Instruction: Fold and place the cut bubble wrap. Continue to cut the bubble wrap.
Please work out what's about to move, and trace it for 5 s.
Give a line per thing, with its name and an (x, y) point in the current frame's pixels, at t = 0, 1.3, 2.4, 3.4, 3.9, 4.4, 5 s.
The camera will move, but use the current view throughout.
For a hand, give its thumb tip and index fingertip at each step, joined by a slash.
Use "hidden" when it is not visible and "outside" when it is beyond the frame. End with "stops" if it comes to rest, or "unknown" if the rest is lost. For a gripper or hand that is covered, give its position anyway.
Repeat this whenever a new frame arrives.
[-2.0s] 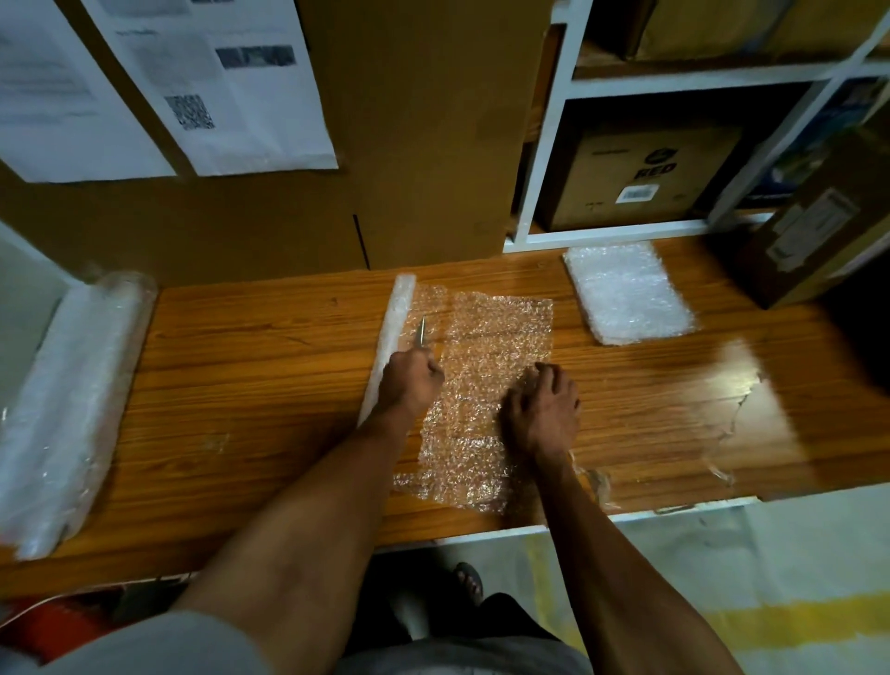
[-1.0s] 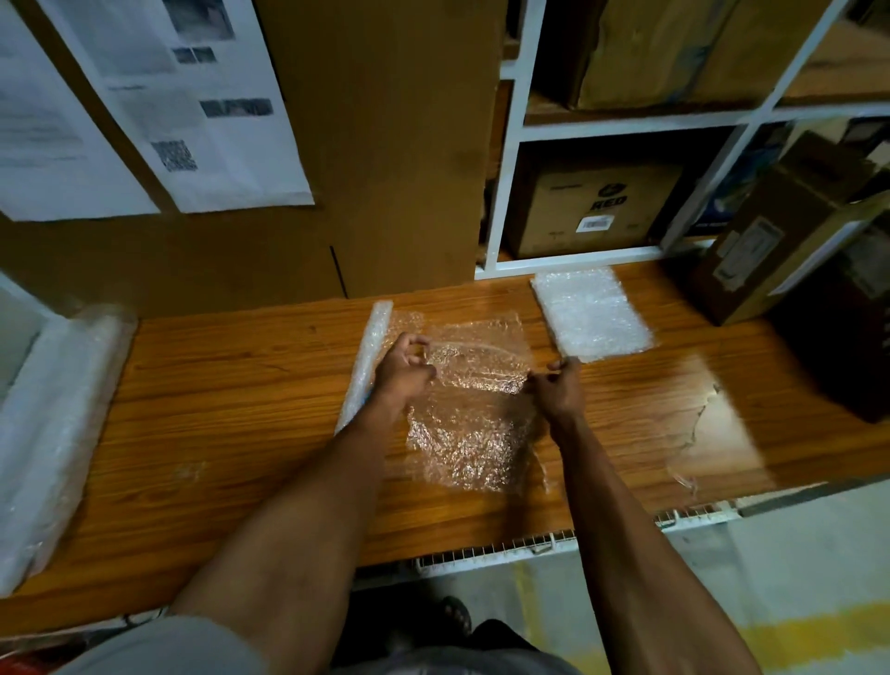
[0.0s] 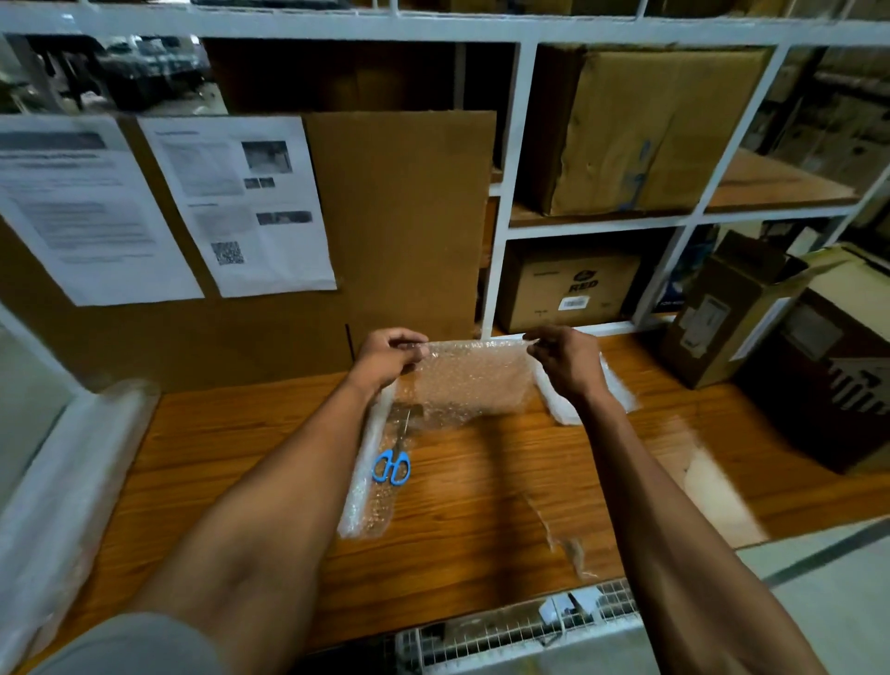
cut bubble wrap sheet: (473, 379) (536, 367) (580, 378) (572, 385) (570, 381) (579, 380) (579, 380)
left hand: (427, 355)/(427, 344) (497, 344)/(494, 324) (544, 357)/(544, 345) (568, 370)/(547, 351) (548, 362)/(531, 353) (478, 393)/(475, 392) (389, 462)/(383, 454)
right hand: (533, 351)/(528, 339) (593, 327)/(597, 327) (618, 359)/(600, 337) (582, 364)/(579, 346) (584, 358)/(585, 346) (525, 391)/(526, 376) (399, 460)/(420, 455)

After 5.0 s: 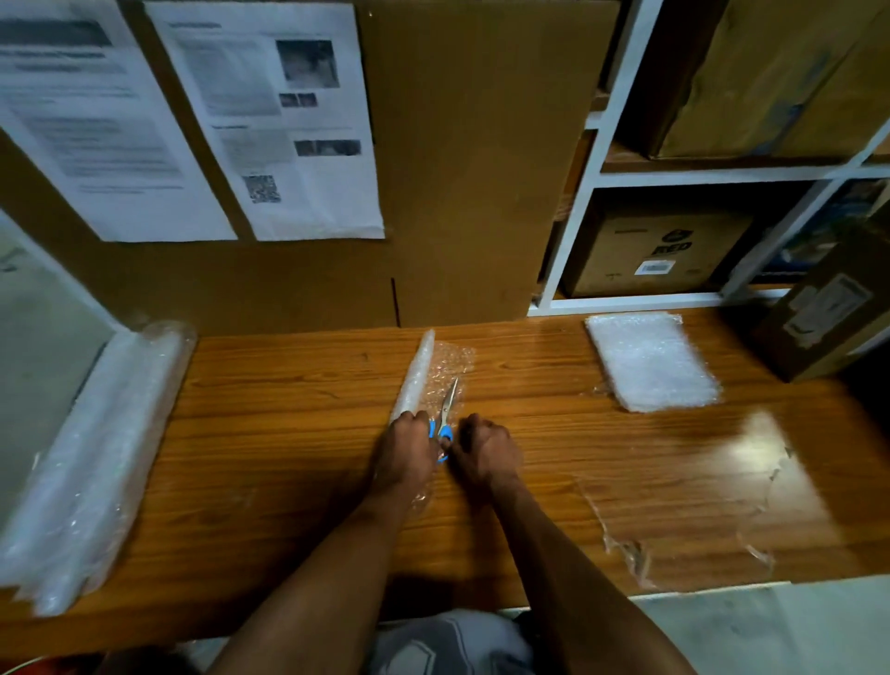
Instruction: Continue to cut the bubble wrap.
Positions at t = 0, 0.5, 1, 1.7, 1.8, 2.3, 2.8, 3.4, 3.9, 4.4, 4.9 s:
blue-handled scissors: (444, 422) (438, 421) (417, 412) (402, 403) (402, 409) (391, 396) (390, 413) (423, 467) (414, 555) (391, 567) (395, 551)
thin bubble wrap roll: (412, 397) (402, 403) (393, 406) (380, 402) (381, 402) (398, 386) (405, 391) (412, 411) stops
left hand: (433, 438)/(427, 428) (441, 435)/(424, 435) (421, 445)/(418, 446) (407, 427)/(404, 437) (405, 435)/(402, 445) (396, 414)/(392, 423) (392, 433)/(391, 442) (424, 508)/(423, 493) (417, 580)/(421, 595) (396, 593)/(386, 613) (398, 571)/(397, 580)
right hand: (444, 437)/(466, 432) (447, 454)/(459, 438) (445, 457)/(452, 445) (472, 450)/(464, 434) (473, 449)/(466, 432) (508, 460)/(523, 434) (537, 467)/(556, 445) (465, 538)/(468, 507) (470, 535)/(475, 501) (480, 527)/(475, 491) (438, 534)/(440, 507)

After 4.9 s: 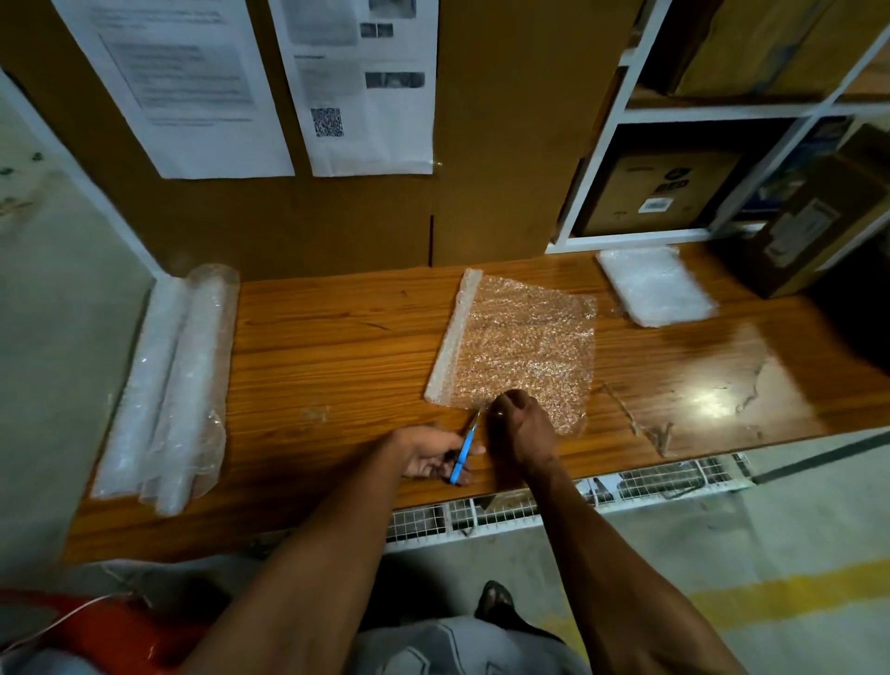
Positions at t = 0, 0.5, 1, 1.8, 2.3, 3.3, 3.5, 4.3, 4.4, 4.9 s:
blue-handled scissors: (467, 443) (471, 439) (481, 433) (485, 426) (489, 409) (496, 395) (493, 396) (502, 376) (500, 374) (500, 368)
left hand: (479, 451)/(476, 461) (484, 456)/(471, 457) (482, 444)/(488, 453) (491, 443)/(491, 448) (491, 427)/(496, 430) (498, 410)/(502, 414) (493, 413)/(499, 416) (509, 388)/(509, 394) (510, 390)/(507, 394) (508, 376)/(505, 394)
right hand: (497, 431)/(496, 409) (499, 420)/(499, 402) (501, 406)/(498, 399) (505, 404)/(514, 375) (504, 405)/(517, 374) (510, 390)/(529, 362) stops

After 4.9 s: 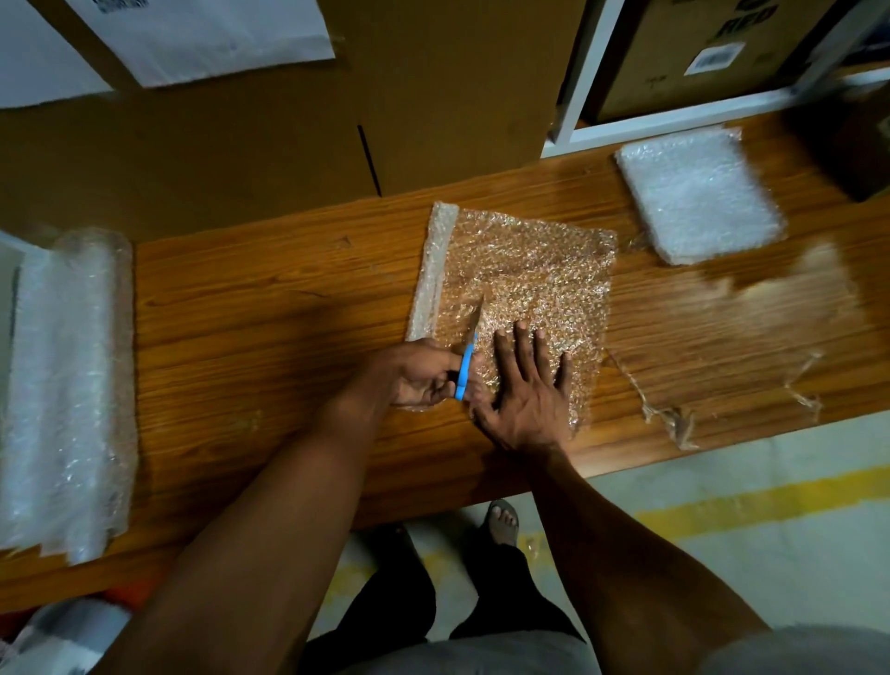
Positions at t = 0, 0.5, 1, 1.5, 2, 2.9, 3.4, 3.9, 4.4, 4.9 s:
blue-handled scissors: (469, 351) (474, 339) (482, 330) (480, 316) (489, 305) (481, 319) (493, 305) (493, 296) (502, 276) (504, 268)
left hand: (477, 364)/(477, 384) (481, 362)/(480, 366) (492, 345)/(487, 363) (491, 335)/(480, 349) (501, 317)/(492, 335) (480, 336)/(486, 342) (503, 319)/(500, 330) (504, 309)/(493, 325) (510, 293)/(497, 303) (506, 280)/(507, 293)
right hand: (476, 379)/(507, 330) (478, 378)/(508, 329) (476, 381)/(509, 331) (474, 381)/(508, 329) (475, 379)/(508, 329) (514, 308)/(538, 274) (510, 318)/(531, 280) stops

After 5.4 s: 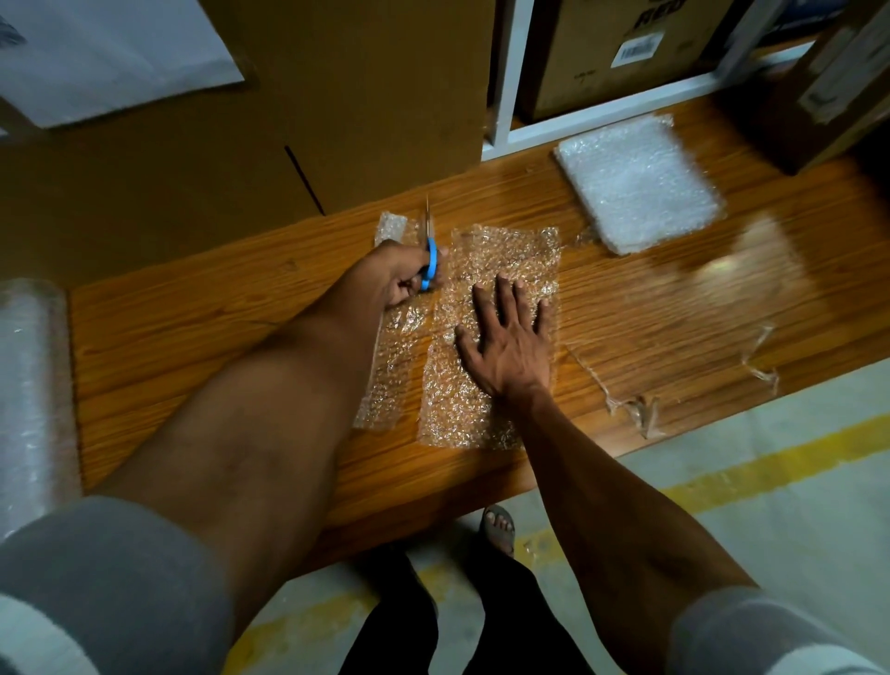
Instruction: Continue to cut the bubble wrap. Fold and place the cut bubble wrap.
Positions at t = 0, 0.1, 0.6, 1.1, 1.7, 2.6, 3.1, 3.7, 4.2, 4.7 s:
blue-handled scissors: (430, 246) (420, 242) (393, 301) (398, 349) (398, 349) (408, 369) stops
thin bubble wrap roll: (385, 327) (385, 327) (367, 289) (370, 319) (383, 351) stops
cut bubble wrap sheet: (489, 337) (489, 337) (489, 337) (489, 337) (489, 337) (498, 347) (506, 342) (522, 289) (517, 228) (525, 210)
left hand: (446, 256)/(445, 264) (436, 255)/(434, 262) (408, 335)/(366, 316) (359, 348)/(353, 335) (444, 359)/(437, 334) (472, 340)/(459, 342) (501, 338)/(483, 318) (499, 282)/(505, 258) (469, 222)/(479, 192) (475, 158)/(477, 146)
right hand: (463, 324)/(485, 283) (463, 324)/(485, 283) (464, 332)/(484, 287) (470, 376)/(489, 324) (542, 366)/(576, 341) (573, 334)/(568, 339) (585, 313)/(587, 321) (641, 261)/(650, 241) (625, 193)/(624, 165) (651, 126)/(644, 110)

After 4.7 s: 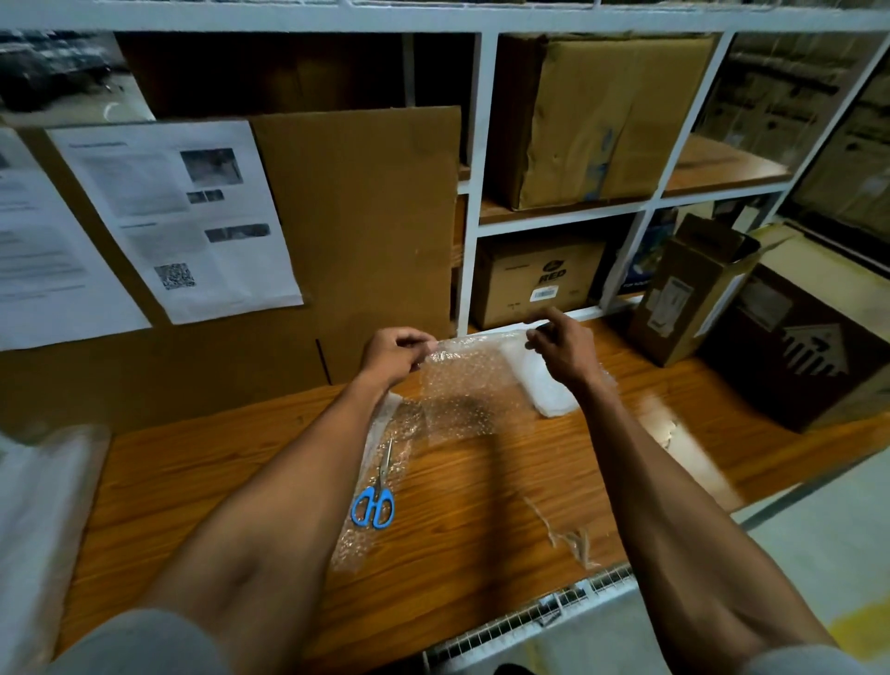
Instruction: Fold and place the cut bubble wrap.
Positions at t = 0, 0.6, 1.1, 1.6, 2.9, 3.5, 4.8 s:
cut bubble wrap sheet: (476, 383) (505, 350) (536, 324) (543, 318) (543, 312) (553, 321) (558, 369)
left hand: (435, 347)/(436, 341) (467, 310)/(468, 314) (495, 298)/(499, 305) (496, 294)/(502, 299) (497, 295)/(495, 294) (503, 298)/(502, 303) (519, 326)/(509, 326)
right hand: (533, 334)/(527, 326) (547, 314)/(545, 303) (578, 290)/(571, 279) (577, 279)/(573, 267) (580, 283)/(573, 267) (585, 273)/(581, 274) (573, 321)/(566, 313)

